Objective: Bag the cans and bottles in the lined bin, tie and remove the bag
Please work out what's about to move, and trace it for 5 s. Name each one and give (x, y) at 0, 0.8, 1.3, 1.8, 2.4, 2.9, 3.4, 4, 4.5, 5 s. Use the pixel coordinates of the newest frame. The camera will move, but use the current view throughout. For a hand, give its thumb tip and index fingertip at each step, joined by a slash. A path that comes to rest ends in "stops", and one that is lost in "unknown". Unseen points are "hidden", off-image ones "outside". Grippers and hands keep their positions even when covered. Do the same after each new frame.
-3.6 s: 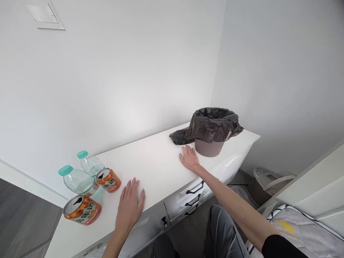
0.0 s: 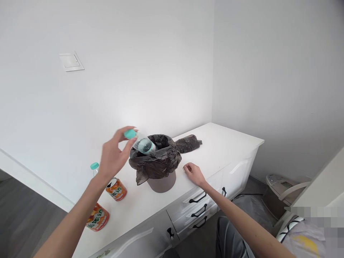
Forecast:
clear bottle with teal cap: (97, 173) (97, 173) (110, 155) (127, 132) (160, 151) (160, 151) (160, 151) hidden hidden hidden
orange soda can: (116, 189) (116, 189) (116, 189) (116, 189) (116, 189) (120, 188) (132, 140) (157, 150) stops
orange soda can: (97, 217) (97, 217) (97, 217) (97, 217) (97, 217) (97, 217) (97, 217) (97, 217) (101, 185) (131, 165)

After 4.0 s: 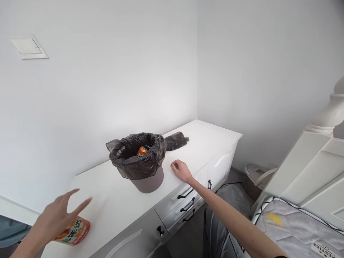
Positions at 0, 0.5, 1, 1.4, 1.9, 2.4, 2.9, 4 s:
black trash bag: (138, 159) (138, 159) (138, 159) (138, 159) (138, 159) (137, 161) (137, 165) (139, 152)
orange soda can: (74, 231) (74, 196) (114, 168) (134, 154) (134, 154) (134, 154) (134, 154) hidden
left hand: (89, 196)/(82, 187) (76, 190)/(72, 190) unknown
right hand: (173, 165)/(172, 168) (173, 165)/(172, 167) (173, 165)/(172, 167) (173, 165)/(172, 167) (173, 165)/(172, 168) (167, 144)/(164, 149) (152, 142)/(157, 140) (186, 151)/(180, 148)

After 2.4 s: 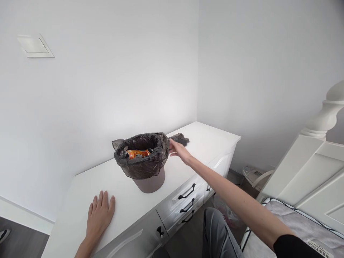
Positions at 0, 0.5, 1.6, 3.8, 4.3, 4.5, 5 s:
black trash bag: (142, 161) (142, 163) (143, 151) hidden (136, 123) (136, 130) (144, 146)
left hand: (113, 200)/(106, 194) (114, 149)/(125, 155) (85, 174)/(103, 164) unknown
right hand: (169, 144)/(166, 149) (157, 142)/(160, 140) (189, 151)/(183, 148) unknown

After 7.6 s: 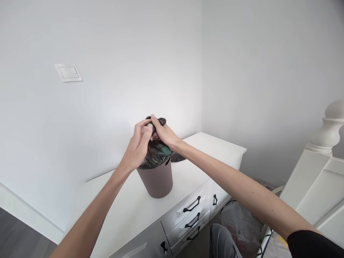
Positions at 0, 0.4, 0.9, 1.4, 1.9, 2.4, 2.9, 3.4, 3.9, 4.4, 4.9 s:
black trash bag: (155, 150) (155, 150) (152, 150) (152, 151) (151, 150) (152, 151) (151, 151) (195, 119) (207, 153) (205, 155) (204, 155)
right hand: (147, 116)/(148, 133) (154, 109)/(153, 131) (153, 136)/(152, 136) (156, 131)/(149, 131) (157, 132)/(150, 131) (173, 146)/(175, 149) (151, 137)/(151, 140) (206, 115)/(207, 117) (210, 149)/(209, 148) (201, 160)/(202, 153) (177, 178)/(177, 171)

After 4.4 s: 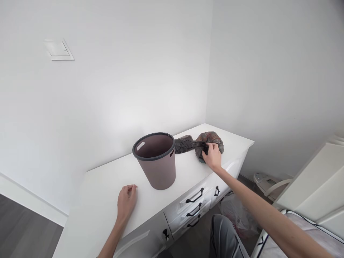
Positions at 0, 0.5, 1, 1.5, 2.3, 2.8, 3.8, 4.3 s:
black trash bag: (184, 144) (184, 144) (184, 144) (184, 144) (184, 150) (200, 164) hidden hidden
left hand: (136, 186)/(137, 189) (136, 186)/(136, 188) (136, 185)/(137, 188) (137, 185)/(138, 189) (138, 184)/(139, 187) (140, 186)/(141, 189) (176, 192)/(165, 180) (166, 202)/(163, 192)
right hand: (205, 151)/(206, 145) (179, 169)/(179, 163) (178, 168)/(179, 161) (178, 164)/(179, 158) (183, 166)/(181, 162) (193, 182)/(187, 177) (209, 185)/(206, 182) (228, 169)/(227, 166)

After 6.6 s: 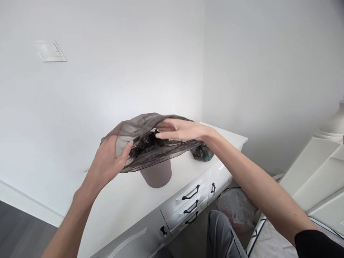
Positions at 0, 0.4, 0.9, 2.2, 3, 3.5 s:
mauve plastic bin: (155, 169) (155, 169) (155, 169) (155, 169) (173, 138) (179, 134)
black trash bag: (149, 142) (146, 142) (150, 146) (149, 157) (171, 125) (178, 127)
left hand: (134, 144)/(124, 132) (153, 143)/(153, 132) (146, 138)/(145, 139) (136, 184)/(130, 175) (131, 183)/(131, 182) (131, 184)/(131, 181)
right hand: (159, 140)/(150, 129) (156, 133)/(150, 126) (160, 128)/(159, 128) (164, 156)/(156, 141) (173, 131)/(173, 125) (174, 149)/(169, 140)

